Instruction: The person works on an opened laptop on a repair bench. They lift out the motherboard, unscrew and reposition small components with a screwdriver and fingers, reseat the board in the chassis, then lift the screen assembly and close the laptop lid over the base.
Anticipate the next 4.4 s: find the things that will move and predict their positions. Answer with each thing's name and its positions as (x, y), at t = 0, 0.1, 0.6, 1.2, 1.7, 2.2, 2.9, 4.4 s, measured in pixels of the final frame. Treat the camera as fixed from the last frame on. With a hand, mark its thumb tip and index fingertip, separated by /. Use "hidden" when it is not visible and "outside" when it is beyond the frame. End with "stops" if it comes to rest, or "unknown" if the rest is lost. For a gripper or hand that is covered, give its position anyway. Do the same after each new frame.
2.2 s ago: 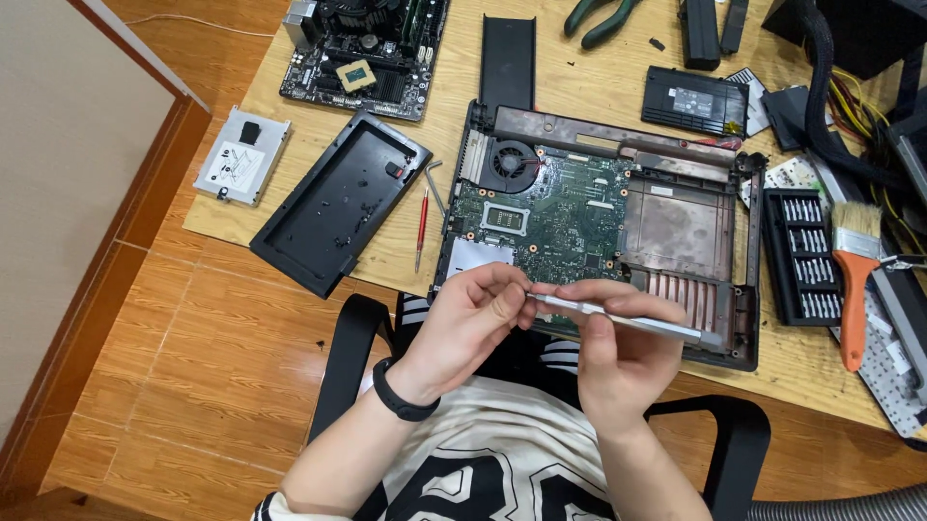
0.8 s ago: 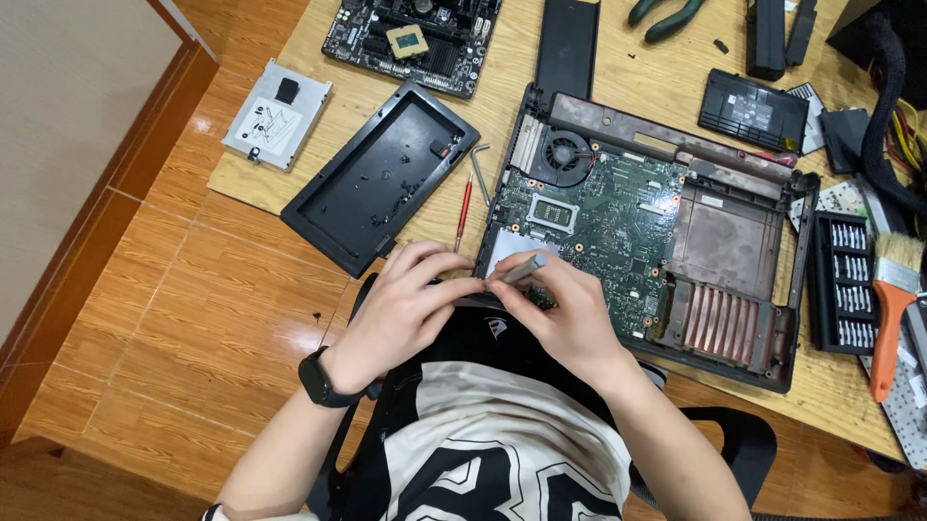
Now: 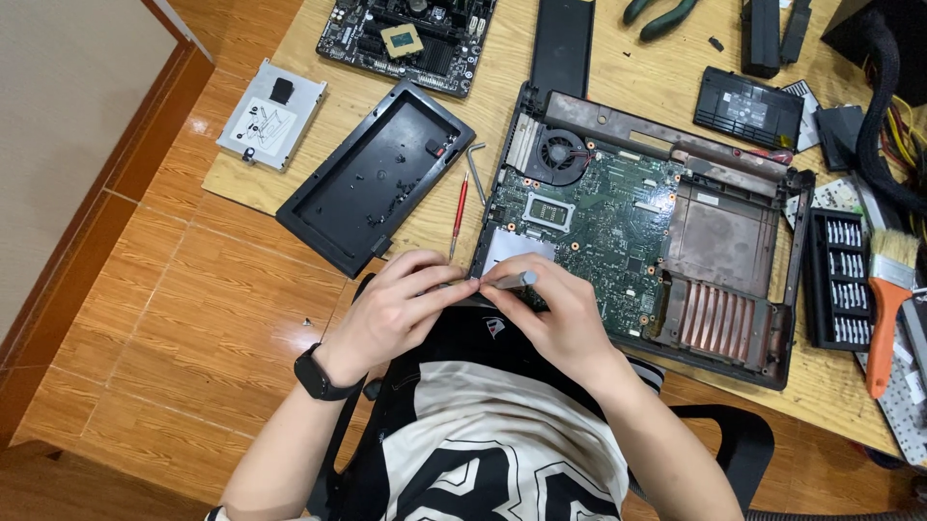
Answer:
silver precision screwdriver: (510, 281) (508, 282) (492, 252) (526, 250) (525, 281) (515, 274) (487, 313) (376, 179)
left hand: (443, 303)/(472, 281) (442, 303)/(472, 281) (486, 276)/(487, 231) (467, 298)/(470, 277) (456, 306)/(470, 278) (460, 302)/(472, 274) (466, 280)/(469, 268) (392, 290)/(394, 270)
right hand: (488, 293)/(494, 279) (487, 294)/(494, 279) (476, 287)/(492, 267) (499, 266)/(509, 256) (499, 290)/(503, 278) (493, 289)/(497, 274) (508, 305)/(486, 285) (385, 193)/(377, 176)

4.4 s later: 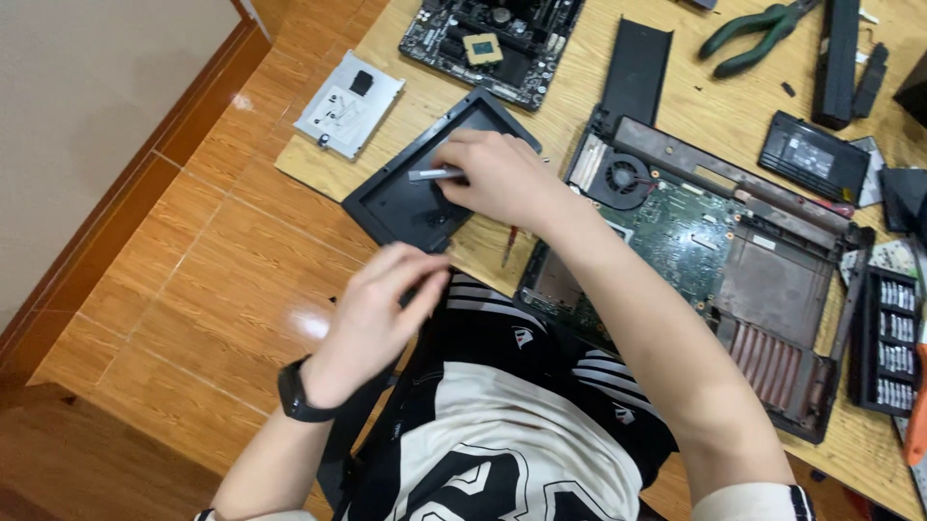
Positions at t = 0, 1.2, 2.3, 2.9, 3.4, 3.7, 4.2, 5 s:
silver precision screwdriver: (439, 174) (492, 176) (737, 334) (757, 370) (789, 371) (782, 387) (784, 465) (893, 350)
left hand: (446, 285)/(450, 265) (476, 280)/(470, 258) (568, 320)/(567, 309) (622, 354)/(625, 341) (624, 355)/(629, 340) (636, 359)/(642, 349) (646, 375)/(656, 365) (640, 361)/(647, 351)
right hand: (445, 189)/(439, 171) (469, 202)/(467, 197) (765, 330)/(688, 317) (773, 370)/(712, 352) (810, 370)/(739, 354) (787, 396)/(726, 364) (687, 395)/(700, 375) (863, 348)/(879, 320)

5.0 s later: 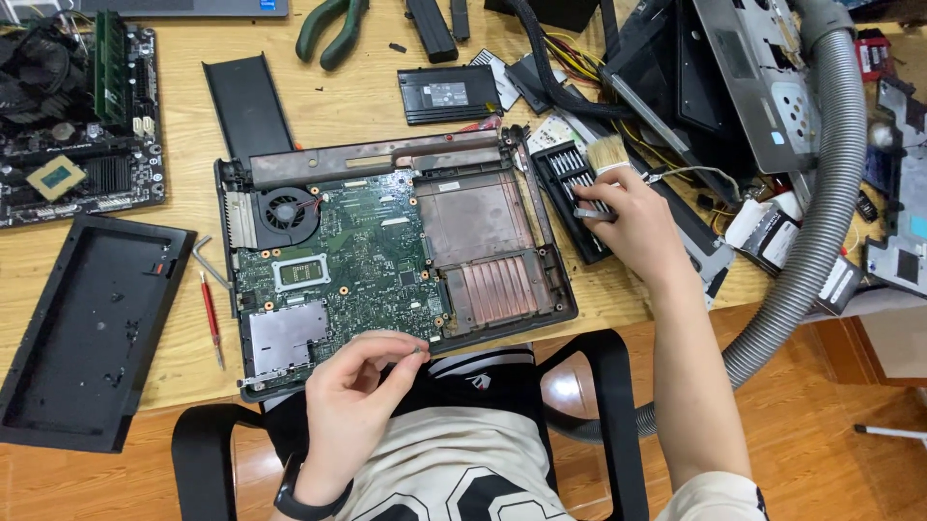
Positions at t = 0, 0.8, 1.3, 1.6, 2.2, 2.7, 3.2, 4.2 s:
silver precision screwdriver: (591, 213) (645, 211) (589, 230) (577, 224) (555, 231) (531, 239) stops
thin red screwdriver: (210, 316) (210, 316) (210, 316) (210, 316) (210, 316) (205, 320) (166, 420) (328, 349)
left hand: (413, 362)/(412, 350) (402, 342)/(401, 330) (382, 338)/(381, 324) (382, 336)/(382, 323) (321, 348)/(317, 335) (104, 396)/(143, 394) (149, 405)/(153, 395) (246, 410)/(237, 392)
right hand: (586, 217)/(579, 191) (620, 214)/(624, 199) (584, 226)/(593, 217) (573, 226)/(583, 221) (434, 309)/(423, 293) (239, 366)/(211, 341) (216, 407)/(209, 395) (349, 354)/(331, 345)

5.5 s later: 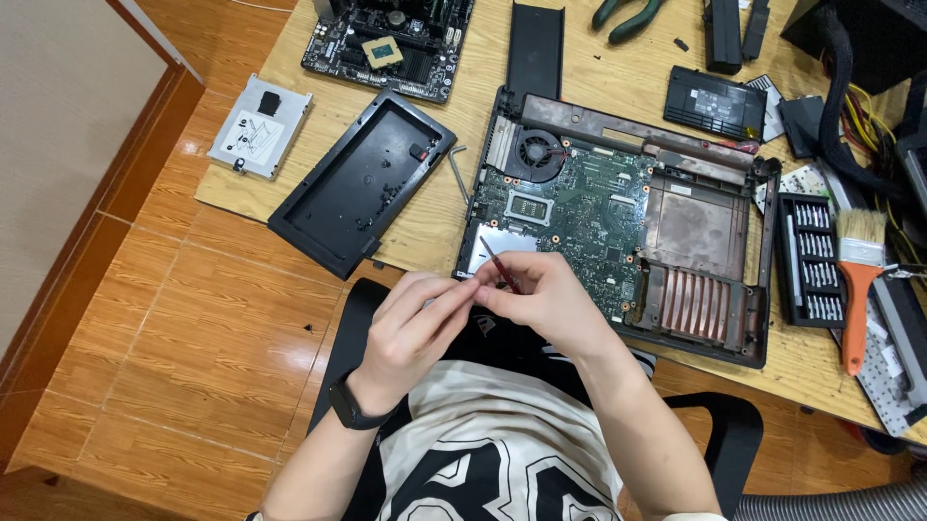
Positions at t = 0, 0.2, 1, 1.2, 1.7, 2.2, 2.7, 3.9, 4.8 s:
thin red screwdriver: (501, 269) (525, 265) (460, 296) (461, 297) (466, 298) (468, 305) (512, 270) (498, 253) (489, 258)
left hand: (468, 300)/(469, 277) (439, 295)/(452, 271) (428, 287)/(451, 265) (429, 286)/(451, 267) (423, 286)/(449, 263) (428, 289)/(453, 266) (437, 285)/(450, 262) (454, 278)/(455, 264) (455, 278)/(454, 265)
right hand: (480, 295)/(475, 286) (490, 283)/(489, 274) (477, 297)/(476, 278) (476, 298)/(474, 279) (479, 300)/(482, 284) (492, 304)/(481, 285) (513, 293)/(497, 259) (496, 264)/(485, 258) (487, 269)/(476, 263)

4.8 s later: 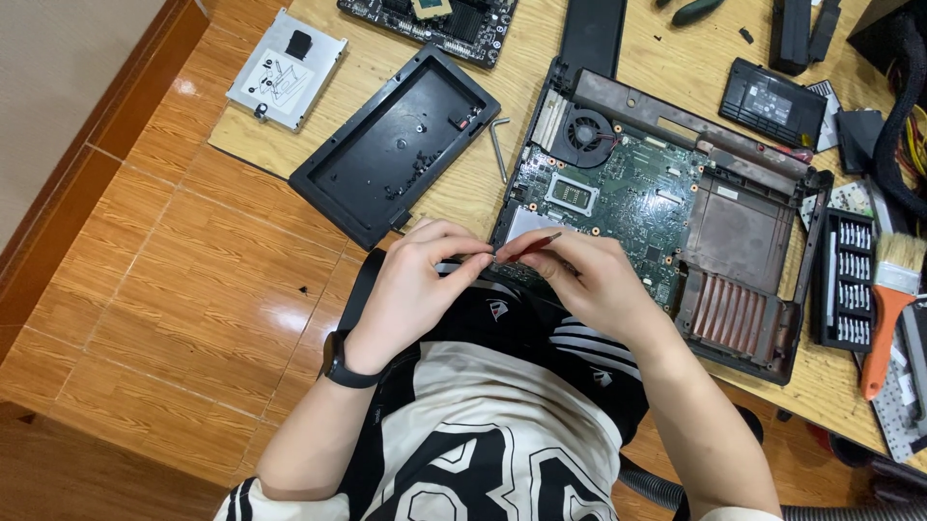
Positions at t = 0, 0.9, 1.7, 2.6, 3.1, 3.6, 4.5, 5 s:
thin red screwdriver: (532, 246) (542, 237) (534, 295) (590, 300) (624, 313) (619, 320) (609, 334) (679, 347)
open laptop chassis with green motherboard: (662, 220) (662, 220) (662, 220) (662, 220) (662, 220) (662, 220) (667, 227) (693, 208)
left hand: (485, 261)/(484, 248) (485, 267)/(492, 243) (490, 271)/(495, 258) (493, 267)/(492, 256) (489, 268)/(488, 256) (484, 255)/(493, 233) (498, 243)/(500, 229) (531, 214)/(539, 205)
right hand: (522, 256)/(511, 248) (518, 252)/(531, 248) (534, 309)/(504, 283) (563, 296)/(552, 288) (595, 299)/(585, 301) (587, 295)/(591, 288) (584, 335)/(596, 295) (671, 317)/(694, 313)

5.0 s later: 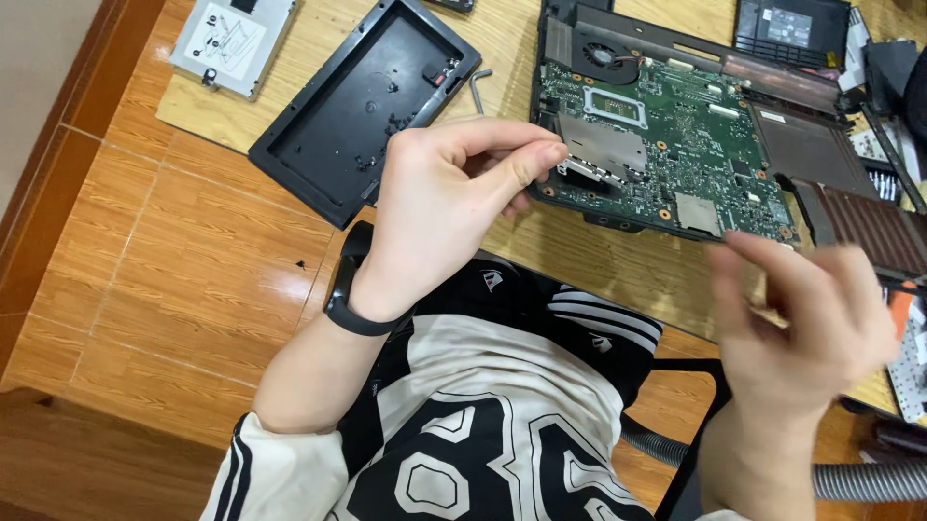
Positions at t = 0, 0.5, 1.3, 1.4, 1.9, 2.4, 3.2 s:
thin red screwdriver: (709, 294) (794, 304) hidden hidden hidden hidden (861, 330)
open laptop chassis with green motherboard: (720, 142) (735, 149) (784, 153) (796, 129) (807, 85) (832, 159) (823, 187)
left hand: (550, 151)/(556, 141) (570, 145)/(577, 138) (517, 200)/(534, 173) (528, 151)/(564, 144) (592, 108)/(626, 109) (640, 256)/(640, 204) (446, 271)/(444, 253)
right hand: (702, 262)/(728, 256) (854, 263)/(741, 236) (846, 278)/(791, 312) (865, 282)/(804, 312) (881, 203)/(895, 189) (917, 304)/(853, 320) (903, 325)/(857, 349)

